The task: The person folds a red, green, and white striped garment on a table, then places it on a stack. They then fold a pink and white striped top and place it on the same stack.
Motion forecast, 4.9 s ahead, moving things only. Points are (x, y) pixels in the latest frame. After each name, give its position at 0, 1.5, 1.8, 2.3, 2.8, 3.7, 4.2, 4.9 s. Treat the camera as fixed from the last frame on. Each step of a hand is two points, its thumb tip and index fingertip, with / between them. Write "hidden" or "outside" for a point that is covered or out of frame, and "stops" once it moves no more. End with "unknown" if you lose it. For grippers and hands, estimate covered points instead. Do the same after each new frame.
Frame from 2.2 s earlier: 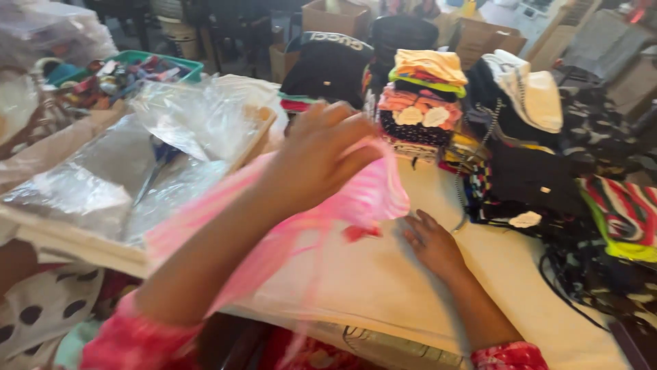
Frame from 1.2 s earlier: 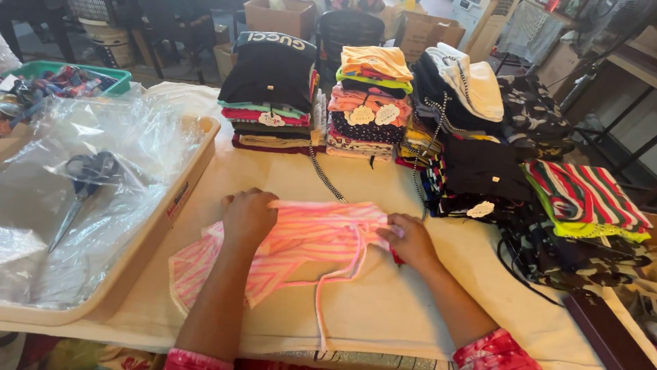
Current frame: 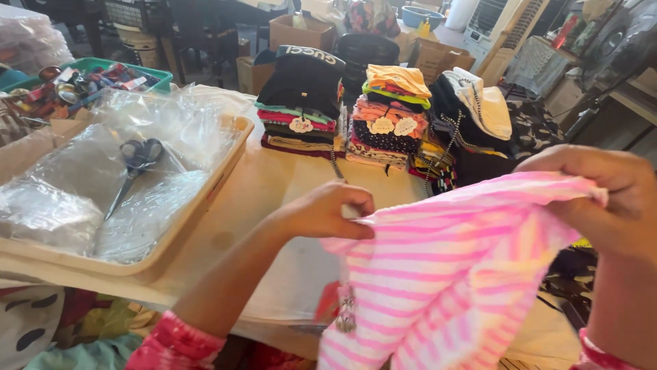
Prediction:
pink and white striped top: (452, 277) (360, 246) (355, 239) (345, 234) (350, 241) (337, 249) (340, 252) (342, 252)
left hand: (369, 236)/(365, 218) (250, 275)/(260, 268) (248, 273)/(254, 263) (260, 265)/(247, 238) (255, 267)/(261, 260) (272, 233)/(264, 210) (258, 223)/(254, 206) (256, 218)/(261, 219)
right hand: (549, 200)/(522, 182) (438, 326)/(424, 315) (456, 296)/(435, 283) (392, 259)/(384, 232) (379, 289)/(367, 251) (382, 209)/(372, 198) (408, 265)/(399, 256) (404, 277)/(404, 269)

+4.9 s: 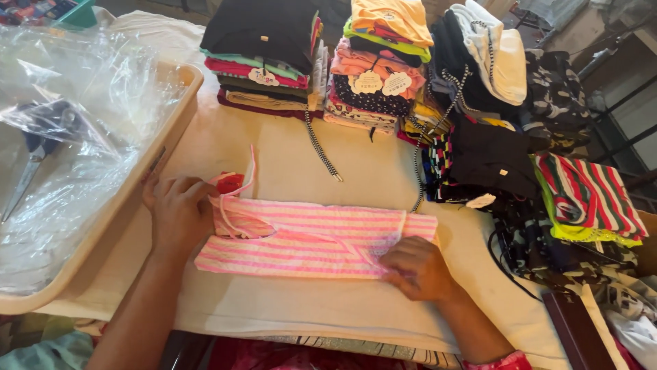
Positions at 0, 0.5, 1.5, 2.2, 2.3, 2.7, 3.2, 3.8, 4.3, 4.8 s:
pink and white striped top: (313, 241) (305, 238) (287, 236) (298, 246) (296, 252) (277, 241) (283, 236) (283, 235) (343, 220) (361, 215)
left hand: (207, 200)/(214, 201) (378, 260)/(377, 220) (332, 193)/(359, 204) (333, 211)/(315, 182) (335, 215)/(319, 191) (340, 269)/(334, 240) (362, 273)/(357, 211) (360, 270)/(341, 205) (405, 252)/(378, 199) (389, 247)/(370, 212)
right hand: (384, 269)/(385, 259) (408, 233)/(433, 215) (366, 212)/(369, 178) (361, 225)/(365, 194) (356, 222)/(362, 190) (335, 238)/(356, 192) (362, 220)/(365, 197) (362, 231)/(365, 229) (410, 207)/(409, 199) (393, 216)/(392, 193)

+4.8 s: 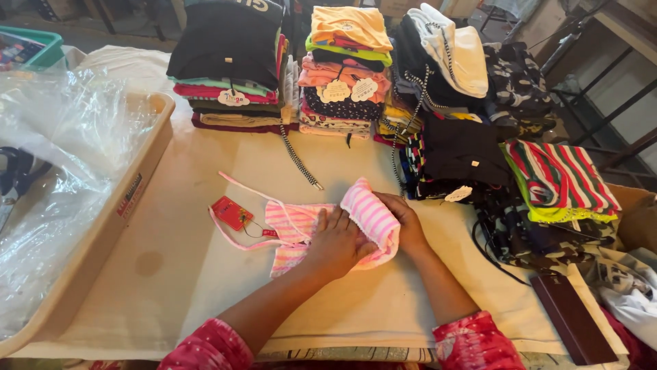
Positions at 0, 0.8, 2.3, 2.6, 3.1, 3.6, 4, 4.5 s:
pink and white striped top: (344, 221) (333, 227) (298, 230) (304, 235) (318, 233) (319, 221) (322, 220) (327, 215)
left hand: (373, 249)/(353, 217) (344, 210)/(349, 196) (280, 224)/(270, 189) (301, 234)/(300, 204) (324, 254)/(316, 214) (314, 256)/(311, 210) (294, 230)/(306, 214) (302, 226)/(293, 206)
right hand: (375, 218)/(371, 196) (388, 201)/(361, 184) (313, 264)/(298, 220) (302, 273)/(296, 232) (337, 227)/(352, 221) (347, 210)/(343, 208) (372, 209)/(350, 195) (356, 210)/(352, 201)

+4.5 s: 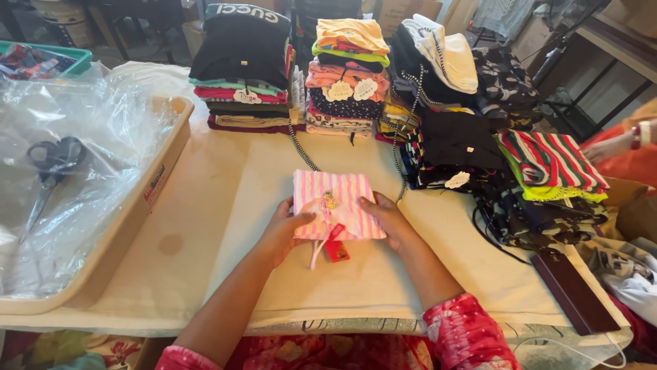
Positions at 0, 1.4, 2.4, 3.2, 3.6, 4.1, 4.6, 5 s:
pink and white striped top: (334, 206) (330, 204) (328, 207) (323, 210) (318, 207) (320, 213) (328, 218) (329, 206)
left hand: (311, 212)/(302, 198) (303, 209)/(296, 220) (299, 222)/(296, 192) (360, 262)/(362, 238) (361, 260)/(363, 240) (306, 214)/(278, 207) (315, 222)/(300, 219) (317, 212)/(313, 193)
right hand: (360, 200)/(356, 194) (351, 194)/(364, 195) (359, 194)/(368, 186) (347, 181)/(358, 178) (346, 188)/(355, 175) (339, 193)/(351, 184) (342, 207)/(359, 211) (354, 194)/(348, 194)

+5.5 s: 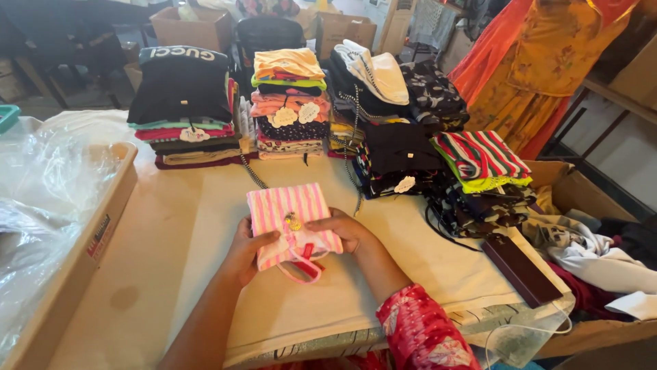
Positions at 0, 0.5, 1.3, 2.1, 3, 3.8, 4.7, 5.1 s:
pink and white striped top: (292, 223) (323, 188) (328, 175) (481, 89) (494, 137) stops
left hand: (275, 232)/(265, 215) (259, 216)/(262, 208) (302, 246)/(287, 212) (322, 270)/(318, 238) (323, 272)/(322, 244) (288, 290)/(287, 277) outside outside
right hand: (311, 225)/(303, 214) (338, 195)/(335, 182) (340, 185)/(339, 171) (483, 104)/(487, 90) (507, 130)/(499, 126) (370, 190)/(382, 166) (350, 212)/(350, 199) (346, 214)/(345, 201)

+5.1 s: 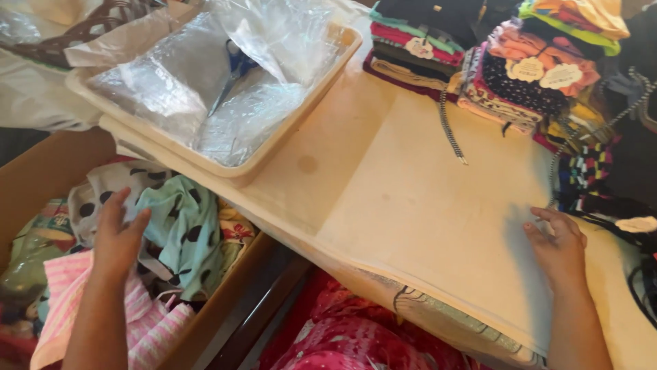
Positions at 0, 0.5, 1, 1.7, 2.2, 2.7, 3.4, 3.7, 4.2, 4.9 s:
pink and white striped top: (70, 293) (89, 279) (130, 213) (533, 222) (515, 202) (521, 226) (553, 255) (549, 264) outside (480, 242)
left hand: (147, 216)/(125, 195) (81, 249)/(64, 251) (149, 87)/(148, 80) (461, 269)/(464, 252) (503, 276)/(508, 255) (504, 255)/(510, 228) (443, 241)/(465, 236) (369, 205)/(396, 175) outside (331, 217)/(342, 195)
right hand: (526, 225)/(534, 210) (520, 224)/(530, 213) (526, 230)/(536, 216) (599, 236)/(616, 226) (533, 241)/(528, 210) (631, 336)/(626, 316) (582, 362)/(590, 331) outside outside outside/(579, 363)

